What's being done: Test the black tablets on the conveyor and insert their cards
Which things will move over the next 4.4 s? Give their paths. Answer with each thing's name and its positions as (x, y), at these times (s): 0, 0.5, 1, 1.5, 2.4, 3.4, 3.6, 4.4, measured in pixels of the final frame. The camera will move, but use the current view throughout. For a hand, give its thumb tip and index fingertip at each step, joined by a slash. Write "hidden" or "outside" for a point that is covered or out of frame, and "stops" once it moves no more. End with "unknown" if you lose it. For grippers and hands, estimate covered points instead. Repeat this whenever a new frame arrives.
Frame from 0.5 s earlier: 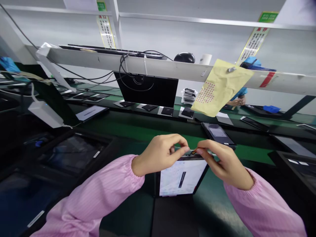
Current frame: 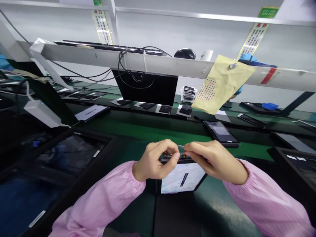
black tablet: (182, 176) (180, 173) (186, 173) (189, 173) (185, 169) (184, 174) (183, 174) (178, 170)
small orange-handled tool: (184, 156) hidden hidden hidden hidden hidden hidden (198, 165)
left hand: (177, 154)/(179, 155) (177, 152)/(178, 155) (175, 149)/(176, 151) (175, 146)/(176, 148) (176, 143)/(177, 145) (177, 148)/(177, 151) (177, 148)/(177, 151) (158, 161)/(164, 151)
right hand: (187, 153)/(187, 158) (189, 155)/(191, 165) (210, 154)/(209, 141) (195, 169)/(218, 151) (197, 160)/(216, 147) (185, 153)/(187, 155) (185, 152)/(188, 158) (203, 166)/(201, 169)

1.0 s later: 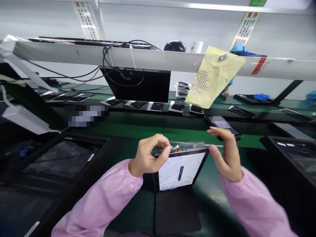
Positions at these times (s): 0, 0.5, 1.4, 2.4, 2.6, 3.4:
black tablet: (180, 170) (183, 170) (179, 166) (178, 172) (177, 172) (174, 167)
left hand: (169, 147)/(170, 149) (169, 144)/(170, 146) (170, 141)/(170, 143) (171, 145)/(171, 148) (171, 146)/(171, 149) (154, 160)/(160, 149)
right hand: (204, 149)/(202, 136) (191, 165)/(212, 145) (193, 155)/(211, 141) (179, 150)/(182, 152) (179, 149)/(183, 155) (199, 161)/(197, 164)

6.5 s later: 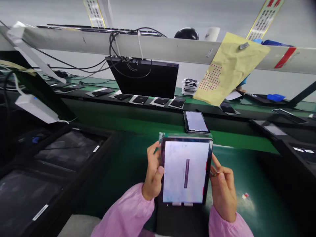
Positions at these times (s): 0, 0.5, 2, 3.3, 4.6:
black tablet: (186, 171) (219, 172) hidden hidden hidden
small orange-handled tool: (214, 174) (205, 185) (202, 191) (212, 168) hidden
left hand: (159, 166)/(158, 144) (195, 151)/(201, 152) (192, 165)/(205, 166) (200, 164)/(197, 163) (184, 168)/(177, 175)
right hand: (218, 173)/(215, 176) (206, 187)/(204, 189) (209, 195)/(207, 203) (224, 170)/(221, 171) (198, 171)/(203, 179)

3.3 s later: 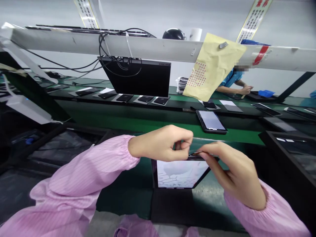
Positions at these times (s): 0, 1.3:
left hand: (184, 153)/(179, 150) (169, 155)/(161, 161)
right hand: (204, 155)/(200, 156) (182, 158)/(186, 164)

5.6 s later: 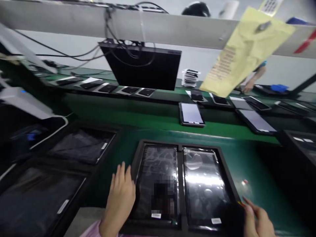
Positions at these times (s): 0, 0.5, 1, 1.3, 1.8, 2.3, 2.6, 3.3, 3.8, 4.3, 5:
small orange-handled tool: (240, 203) (211, 158) (212, 158) (212, 158) (224, 160) (207, 188) (200, 194) (213, 178) (222, 181) (212, 168) (208, 169)
left hand: (134, 176)/(135, 164) (176, 151)/(173, 150) (177, 153)/(173, 150) (178, 154)/(173, 150) (174, 150)/(173, 148) (147, 181)/(147, 171) (148, 180)/(148, 170) (164, 185)/(168, 171) (150, 184)/(146, 182) (165, 162)/(168, 154) (172, 168)/(174, 157)
right hand: (244, 205)/(243, 206) (214, 158)/(213, 162) (218, 156)/(217, 161) (219, 158)/(218, 162) (230, 162)/(226, 165) (211, 189)/(207, 185) (203, 194)/(200, 195) (215, 180)/(213, 178) (226, 185)/(223, 184) (215, 169)/(213, 168) (212, 169)/(208, 165)

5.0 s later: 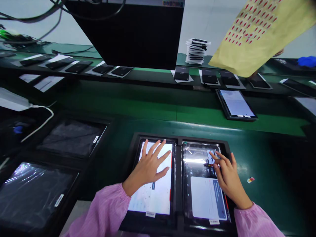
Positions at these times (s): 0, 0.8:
small orange-handled tool: (209, 165) (220, 164)
left hand: (168, 166)/(171, 152) (164, 159)/(165, 149)
right hand: (213, 166)/(210, 161) (225, 167)/(223, 168)

